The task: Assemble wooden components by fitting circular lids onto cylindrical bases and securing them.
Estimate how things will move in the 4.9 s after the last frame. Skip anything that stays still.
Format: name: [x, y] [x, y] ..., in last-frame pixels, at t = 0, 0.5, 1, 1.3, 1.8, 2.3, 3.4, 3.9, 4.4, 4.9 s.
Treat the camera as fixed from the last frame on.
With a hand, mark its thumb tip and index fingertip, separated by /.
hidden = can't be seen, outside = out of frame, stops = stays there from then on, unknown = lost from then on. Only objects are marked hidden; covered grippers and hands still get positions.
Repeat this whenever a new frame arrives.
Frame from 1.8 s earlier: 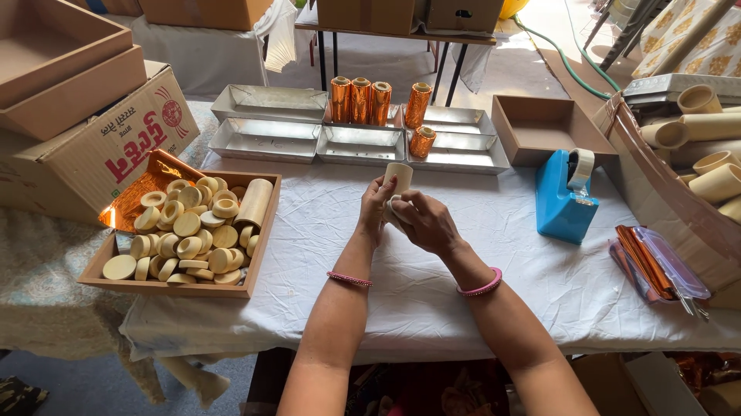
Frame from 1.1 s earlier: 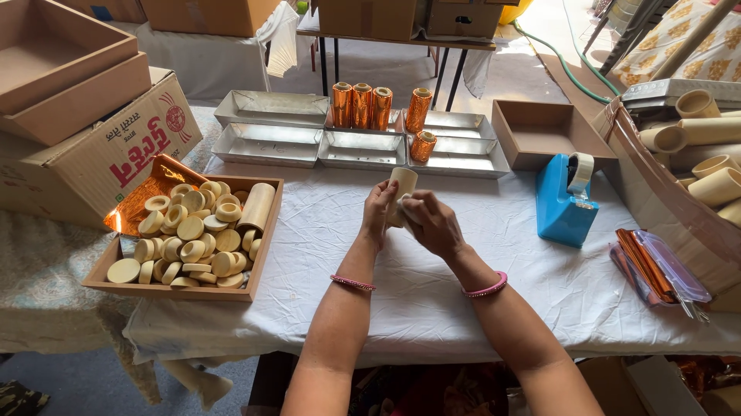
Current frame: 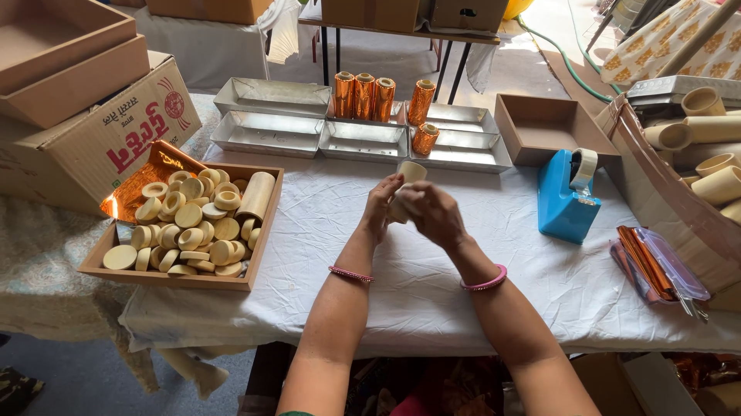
left hand: [398, 176]/[405, 176] [394, 172]/[399, 172] [387, 170]/[409, 180] [385, 174]/[400, 173] [382, 175]/[394, 176] [386, 173]/[396, 172] stops
right hand: [400, 206]/[402, 193] [396, 208]/[402, 197] [403, 199]/[408, 191] [398, 210]/[404, 199] [391, 217]/[395, 209] [396, 209]/[403, 198] [393, 212]/[400, 200] [392, 212]/[398, 203] stops

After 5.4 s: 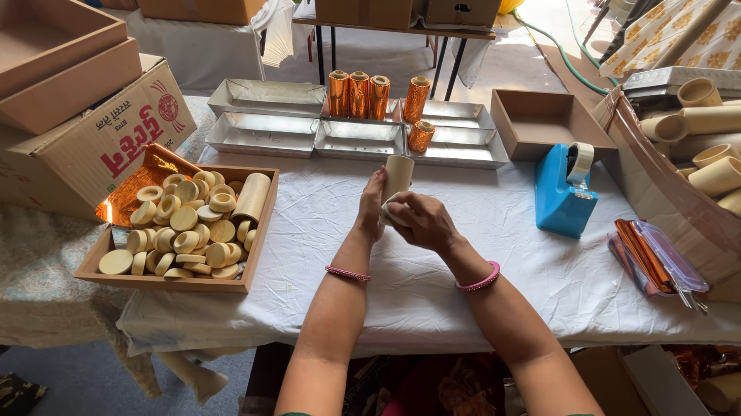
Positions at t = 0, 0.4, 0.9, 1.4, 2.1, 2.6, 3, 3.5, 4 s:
pale wooden cylinder: [397, 184] [399, 187] [401, 193] [401, 196] [389, 187] [382, 182] stops
small white cloth: [391, 210] [396, 209] [402, 197] [406, 193] [415, 191] [408, 205] [411, 202] [406, 211] [413, 200]
left hand: [383, 169]/[397, 170] [386, 173]/[396, 172] [391, 177]/[398, 175] [395, 181]/[401, 178] [406, 196]/[410, 175] [400, 187]/[401, 173] stops
right hand: [383, 219]/[392, 209] [389, 217]/[396, 206] [394, 208]/[404, 196] [399, 203]/[409, 190] [413, 190]/[417, 180] [401, 200]/[406, 192] [405, 197]/[411, 187] [400, 205]/[406, 197] [409, 192]/[415, 181]

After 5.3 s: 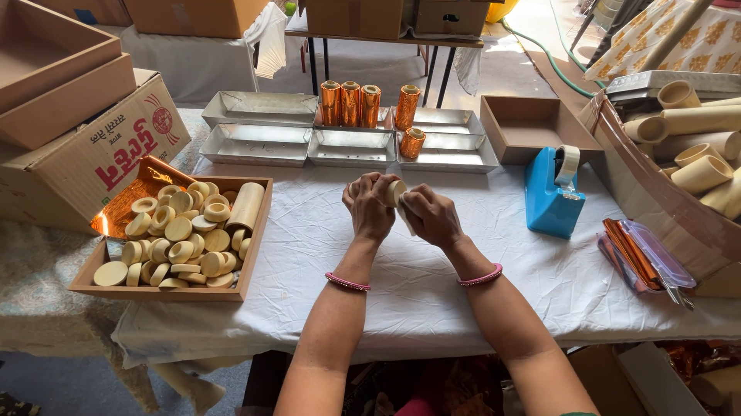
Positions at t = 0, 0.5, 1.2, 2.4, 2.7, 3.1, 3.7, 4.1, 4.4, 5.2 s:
right hand: [399, 205]/[407, 199] [404, 190]/[411, 183] [401, 204]/[407, 197] [396, 206]/[401, 199] [397, 207]/[400, 199] [404, 194]/[410, 187] [402, 195]/[407, 189] [400, 201]/[407, 195] [399, 203]/[406, 196] [403, 192]/[409, 186]

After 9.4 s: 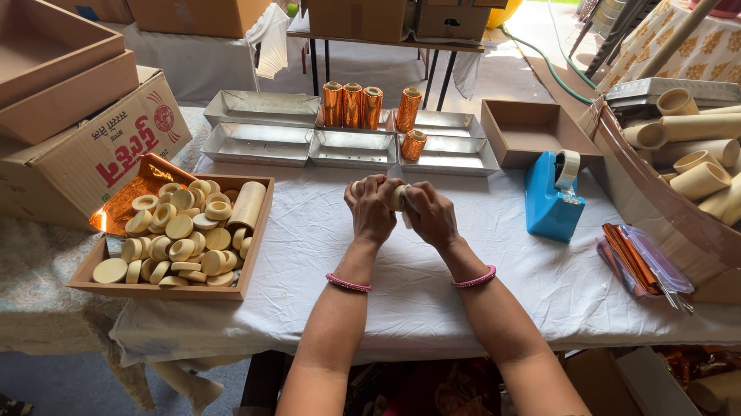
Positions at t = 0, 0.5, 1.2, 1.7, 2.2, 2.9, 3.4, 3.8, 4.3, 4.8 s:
small white cloth: [405, 205] [403, 218] [404, 207] [365, 233] [398, 216] [389, 216] [390, 208] [385, 215] [383, 195] [400, 180]
left hand: [397, 200]/[401, 184] [396, 200]/[398, 181] [396, 200]/[400, 184] [387, 194]/[387, 182] [394, 196]/[398, 179] [382, 177]/[379, 168] [378, 176]/[389, 175] [375, 176]/[392, 180] [363, 174]/[380, 173] [377, 176]/[394, 178]
right hand: [402, 199]/[409, 195] [396, 211]/[404, 205] [400, 201]/[407, 195] [358, 254]/[358, 253] [392, 206]/[397, 198] [383, 221]/[387, 212] [383, 218]/[387, 210] [376, 229]/[382, 222] [379, 224]/[371, 211] [392, 210]/[388, 191]

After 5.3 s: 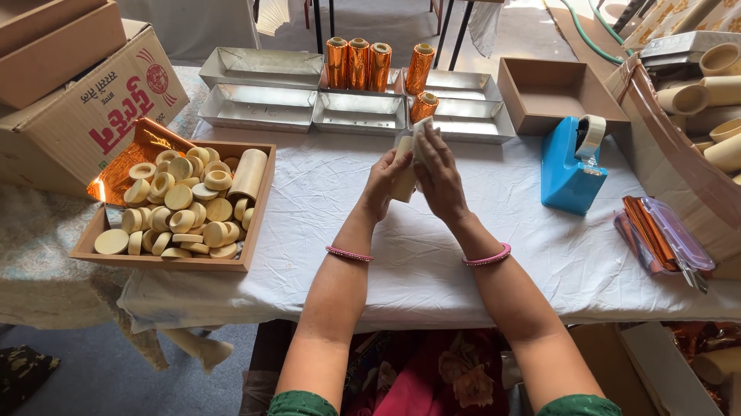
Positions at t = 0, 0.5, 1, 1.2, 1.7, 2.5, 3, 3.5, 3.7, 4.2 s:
pale wooden cylinder: [405, 169] [406, 171] [413, 170] [403, 165] [400, 160] [385, 160] [385, 162] [379, 155] [377, 164] [385, 153]
small white cloth: [421, 139] [423, 141] [436, 152] [421, 155] [417, 161] [396, 171] [401, 161] [404, 187] [401, 192] [410, 188]
left hand: [398, 149]/[409, 148] [401, 150]/[412, 152] [425, 165]/[417, 151] [414, 178]/[411, 150] [407, 170]/[407, 143] [375, 146]/[383, 137] [369, 143]/[373, 129] [369, 143]/[362, 141] [373, 143]/[365, 145] [389, 150]/[357, 135]
right hand: [412, 167]/[412, 141] [419, 163]/[421, 139] [434, 155]/[436, 135] [426, 164]/[420, 147] [414, 174]/[410, 162] [394, 191]/[401, 147] [395, 180]/[407, 140] [407, 172]/[408, 152] [399, 180]/[395, 166] [417, 165]/[418, 155]

